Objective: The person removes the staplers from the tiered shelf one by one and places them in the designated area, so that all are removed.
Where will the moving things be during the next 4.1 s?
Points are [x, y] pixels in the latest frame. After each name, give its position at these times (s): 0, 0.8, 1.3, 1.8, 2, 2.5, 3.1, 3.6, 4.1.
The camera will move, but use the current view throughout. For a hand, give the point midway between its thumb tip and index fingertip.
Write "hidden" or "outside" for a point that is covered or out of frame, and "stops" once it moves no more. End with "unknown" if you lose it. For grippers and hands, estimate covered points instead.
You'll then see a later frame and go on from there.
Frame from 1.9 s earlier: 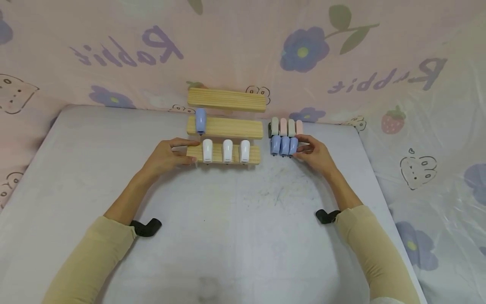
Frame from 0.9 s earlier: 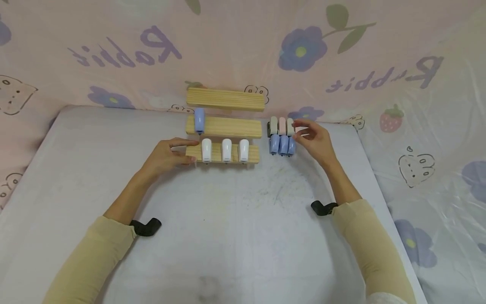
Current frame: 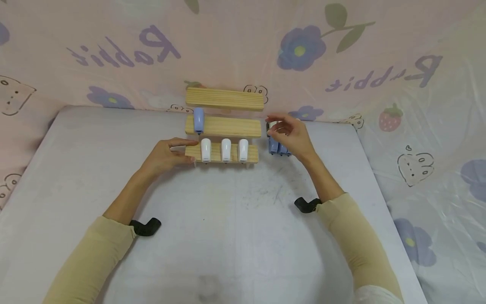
blue mini stapler: [198, 119] [198, 119] [198, 119] [198, 119] [198, 119] [199, 120] [199, 119] [204, 117] [209, 118]
right hand: [272, 124] [244, 123] [227, 120] [217, 118] [211, 119] [202, 118] [199, 118] [204, 116] [209, 117]

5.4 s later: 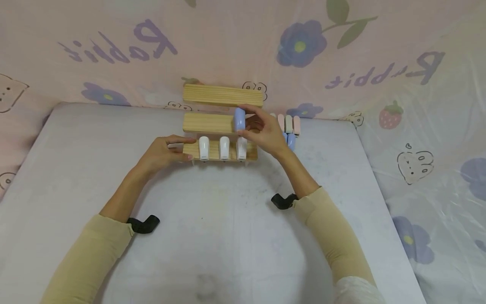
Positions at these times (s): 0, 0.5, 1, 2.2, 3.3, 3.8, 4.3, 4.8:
blue mini stapler: [239, 120] [251, 122] [264, 124] [290, 137] [301, 143] stops
right hand: [241, 119] [253, 122] [267, 123] [295, 136] [305, 142] [302, 143] [304, 142] [309, 136]

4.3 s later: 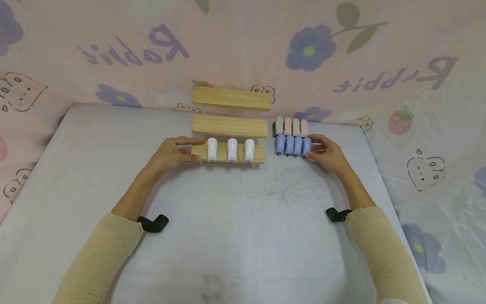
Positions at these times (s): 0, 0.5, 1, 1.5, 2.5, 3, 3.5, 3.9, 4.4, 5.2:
white mini stapler: [249, 150] [249, 150] [249, 150] [249, 150] [249, 150] [248, 150] [249, 151] [248, 151] [257, 152] [278, 156]
right hand: [311, 145] [317, 139] [305, 143] [290, 145] [261, 152] [252, 153] [251, 153] [251, 154] [260, 153] [281, 157]

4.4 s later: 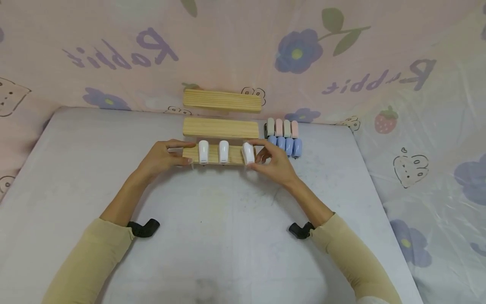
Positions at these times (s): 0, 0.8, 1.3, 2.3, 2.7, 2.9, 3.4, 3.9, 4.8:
white mini stapler: [248, 154] [269, 157] [273, 162] [277, 164] stops
right hand: [251, 154] [272, 158] [277, 162] [282, 164] [286, 158] [286, 154] [276, 152] [262, 149] [242, 149]

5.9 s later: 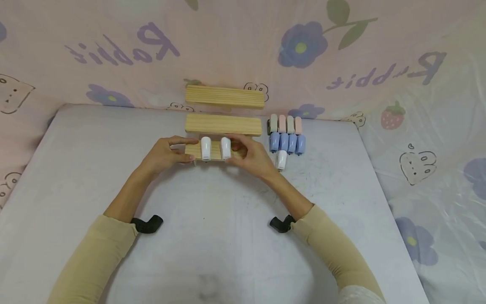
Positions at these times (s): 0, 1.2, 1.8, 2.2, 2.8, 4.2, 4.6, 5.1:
white mini stapler: [226, 149] [245, 151] [264, 153] [275, 154] [289, 155] [290, 161] stops
right hand: [228, 149] [248, 150] [268, 153] [280, 153] [294, 155] [295, 161] [296, 161] [301, 152]

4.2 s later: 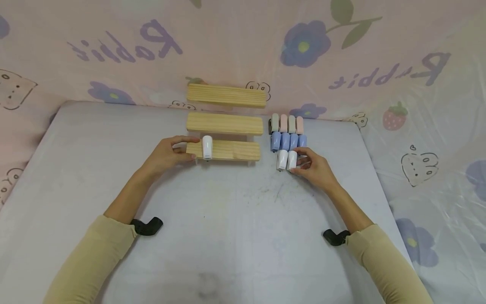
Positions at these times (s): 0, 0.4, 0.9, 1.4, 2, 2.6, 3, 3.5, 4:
right hand: [296, 161] [297, 160] [302, 151] [290, 148] [272, 149] [254, 146] [244, 146] [231, 144] [219, 145]

